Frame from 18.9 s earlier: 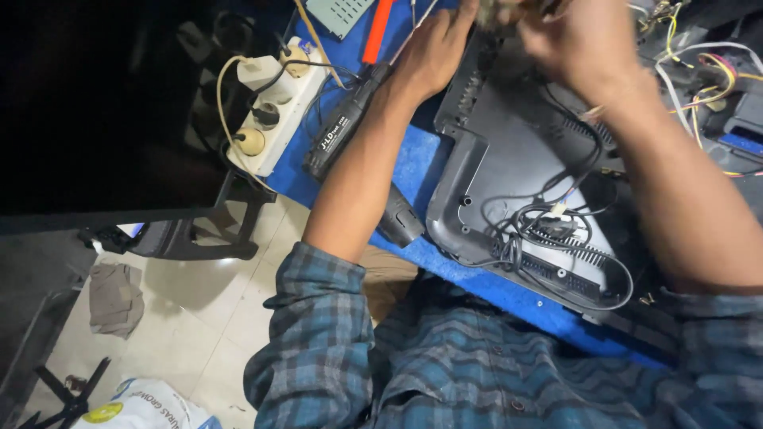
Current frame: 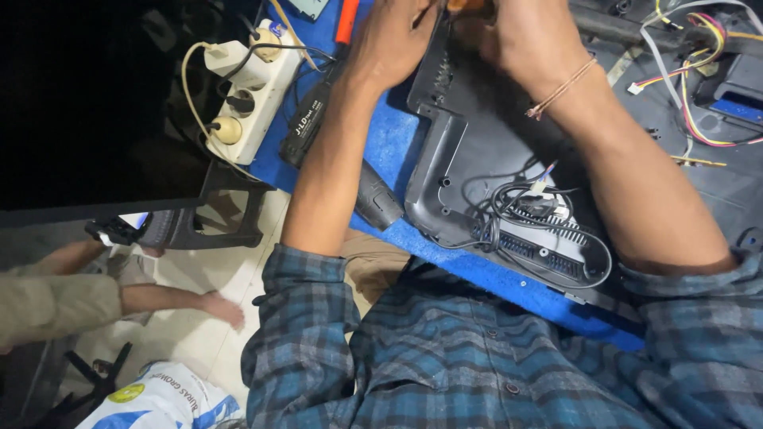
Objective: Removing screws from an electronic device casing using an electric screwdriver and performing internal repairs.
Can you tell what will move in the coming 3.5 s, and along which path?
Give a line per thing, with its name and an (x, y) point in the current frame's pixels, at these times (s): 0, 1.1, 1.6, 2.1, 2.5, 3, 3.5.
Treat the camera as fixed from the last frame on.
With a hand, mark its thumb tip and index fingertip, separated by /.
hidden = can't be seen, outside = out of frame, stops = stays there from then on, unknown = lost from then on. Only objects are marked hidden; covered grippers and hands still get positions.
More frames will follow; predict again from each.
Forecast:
orange-handled cleaning brush: (469, 10) hidden hidden (475, 8) outside (490, 0) (466, 6)
left hand: (433, 10)/(430, 18) (441, 19)/(439, 21) (440, 19)/(441, 17) (437, 20)/(416, 33) (443, 17)/(413, 34) (445, 19)/(414, 34) (446, 20)/(430, 36)

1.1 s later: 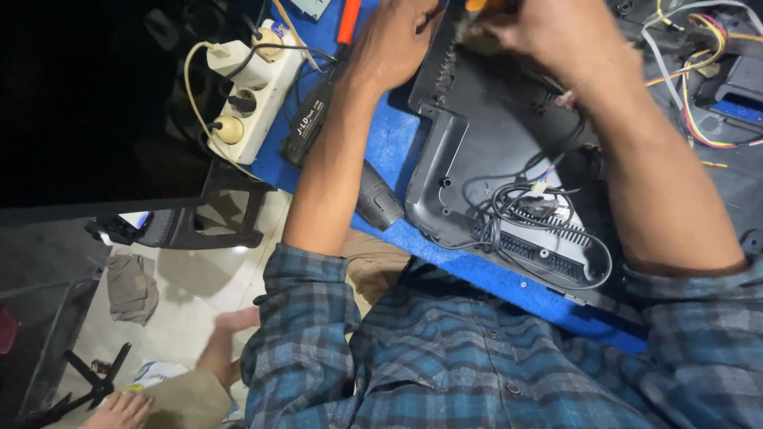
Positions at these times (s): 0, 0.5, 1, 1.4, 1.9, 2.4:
orange-handled cleaning brush: hidden hidden (477, 6) outside outside (468, 3)
left hand: (443, 16)/(442, 19) (443, 16)/(443, 14) (439, 17)/(418, 30) (446, 15)/(416, 32) (447, 16)/(416, 31) (448, 18)/(433, 33)

